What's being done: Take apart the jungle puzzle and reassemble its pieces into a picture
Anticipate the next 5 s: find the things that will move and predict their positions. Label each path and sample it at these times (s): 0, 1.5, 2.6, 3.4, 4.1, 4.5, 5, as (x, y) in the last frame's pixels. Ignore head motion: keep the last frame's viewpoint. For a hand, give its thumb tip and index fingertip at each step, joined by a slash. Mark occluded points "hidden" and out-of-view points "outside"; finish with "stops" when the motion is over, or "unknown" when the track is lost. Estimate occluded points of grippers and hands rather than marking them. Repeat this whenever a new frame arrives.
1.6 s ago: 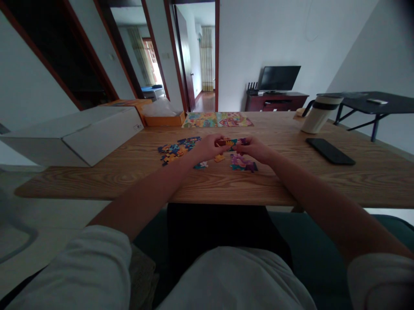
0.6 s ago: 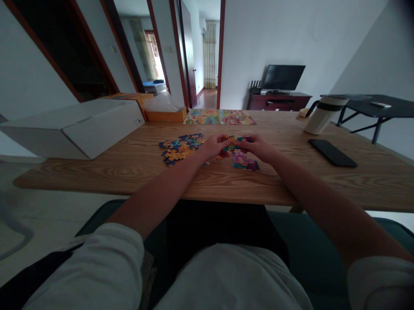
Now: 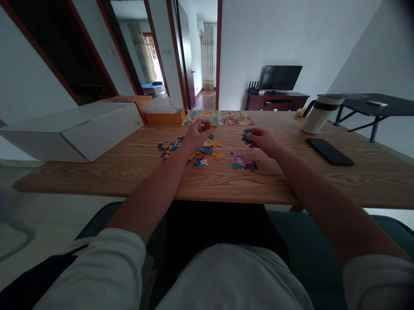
dark blue puzzle piece: hidden hidden (232, 137) (235, 144) (237, 149) stops
left hand: (211, 131)/(211, 126) (196, 140)/(194, 131) (232, 134)/(231, 128) (217, 142)/(223, 141) (230, 154)/(231, 151) stops
right hand: (244, 136)/(244, 134) (249, 150)/(249, 147) (239, 136)/(237, 137) (238, 146)/(239, 145) (239, 152)/(241, 151) (237, 151)/(240, 151) (235, 151)/(240, 151)

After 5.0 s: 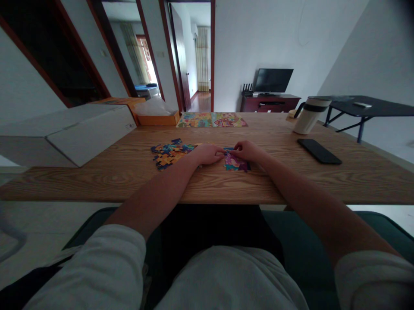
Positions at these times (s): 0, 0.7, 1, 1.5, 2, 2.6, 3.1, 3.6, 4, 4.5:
navy and orange puzzle piece: hidden hidden (213, 147) (220, 150) (224, 152) (213, 147) (212, 142) (175, 140) hidden hidden
left hand: (224, 156)/(226, 153) (224, 152)/(224, 152) (218, 137)/(220, 139) (224, 141)/(222, 139) (226, 146)/(228, 141) (212, 143)/(214, 139) (209, 137)/(211, 134) (176, 135)/(177, 131) (188, 151)/(189, 142) (177, 151)/(177, 147)
right hand: (229, 152)/(234, 152) (238, 149)/(239, 150) (239, 154)/(238, 153) (229, 147)/(232, 153) (229, 150)/(231, 154) (234, 154)/(231, 153) (228, 164)/(224, 163) (232, 163)/(234, 167) (236, 153)/(235, 152) (242, 149)/(241, 149)

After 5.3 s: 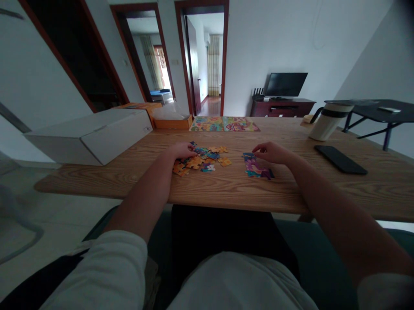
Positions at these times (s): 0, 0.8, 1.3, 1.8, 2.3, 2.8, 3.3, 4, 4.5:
blue and teal puzzle piece: hidden hidden hidden hidden (206, 135) (248, 150) (247, 152) (242, 161) (241, 161)
left hand: (196, 156)/(195, 151) (200, 154)/(198, 147) (202, 153)/(196, 147) (201, 145)/(202, 138) (202, 129)/(206, 122) (243, 148)/(250, 143) (244, 153)/(246, 145) (243, 156)/(248, 156) (245, 159)/(243, 159)
right hand: (255, 155)/(253, 154) (253, 156)/(253, 155) (252, 156)/(252, 155) (252, 155)/(252, 154) (248, 151)/(247, 153) (250, 157)/(244, 150) (249, 155)/(246, 152) (256, 158)/(254, 155) (256, 159)/(252, 155)

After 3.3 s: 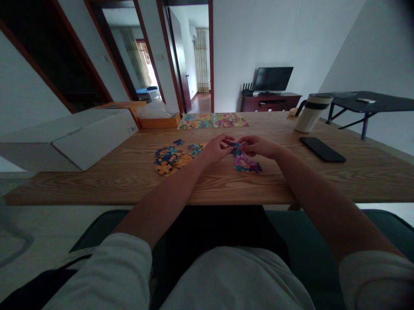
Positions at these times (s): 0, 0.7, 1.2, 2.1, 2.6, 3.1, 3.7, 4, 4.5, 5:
blue and teal puzzle piece: (236, 148) (232, 158) (230, 157) (228, 157) (229, 159) stops
left hand: (232, 149)/(234, 141) (232, 152)/(237, 152) (234, 156)/(232, 156) (232, 162)/(233, 156) (231, 162)/(235, 158) (202, 141)/(206, 132) (195, 150)/(196, 141) (184, 147)/(184, 142) (189, 165)/(190, 155) (189, 155)/(190, 151)
right hand: (237, 151)/(235, 148) (245, 154)/(243, 151) stops

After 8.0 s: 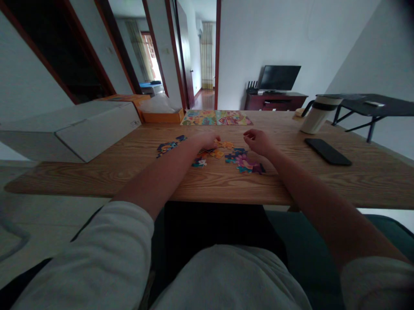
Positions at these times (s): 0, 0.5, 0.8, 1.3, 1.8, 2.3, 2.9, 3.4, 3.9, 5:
dark teal patterned puzzle piece: hidden (214, 135) (220, 137) (218, 145) hidden hidden hidden hidden hidden hidden
navy puzzle piece with yellow spot: hidden hidden hidden (233, 138) (237, 135) (226, 138) (231, 152) (231, 155) (233, 156) (233, 158)
left hand: (214, 148)/(219, 143) (212, 140)/(217, 135) (219, 136)/(222, 129) (218, 140)/(224, 132) (210, 139)/(212, 136) (223, 137)/(222, 132) (227, 150)/(231, 146) (232, 158)/(233, 157) (227, 157)/(231, 156) (236, 170)/(236, 155)
right hand: (245, 138)/(242, 137) (248, 137)/(245, 136) (238, 140)/(237, 140) (235, 140)/(236, 143) (236, 137)/(240, 138) (237, 146)/(237, 148) (238, 154)/(239, 154) (238, 155)/(239, 154) (240, 155)/(243, 153) (241, 157)/(243, 155)

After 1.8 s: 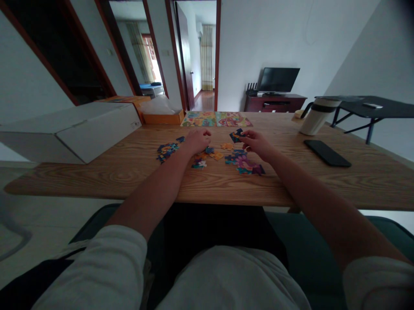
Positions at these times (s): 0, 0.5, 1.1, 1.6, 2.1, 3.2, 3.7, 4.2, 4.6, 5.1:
navy puzzle piece with yellow spot: (237, 136) (226, 139) (231, 154) (231, 156) (233, 157) (233, 159) (230, 155) (227, 151) stops
left hand: (210, 140)/(212, 138) (223, 139)/(223, 133) (227, 152)/(231, 148) (232, 159)/(234, 158) (227, 158)/(231, 158) (236, 171)/(236, 156) (234, 162)/(232, 153) (207, 147)/(206, 144) (173, 172)/(167, 160) (165, 158)/(162, 163)
right hand: (236, 138)/(240, 139) (237, 147)/(237, 149) (238, 155)/(238, 155) (238, 156)/(239, 156) (240, 156)/(243, 155) (241, 158)/(243, 156) (244, 148)/(244, 148) (249, 146)/(249, 146) (247, 149)/(247, 148) (246, 150)/(246, 149)

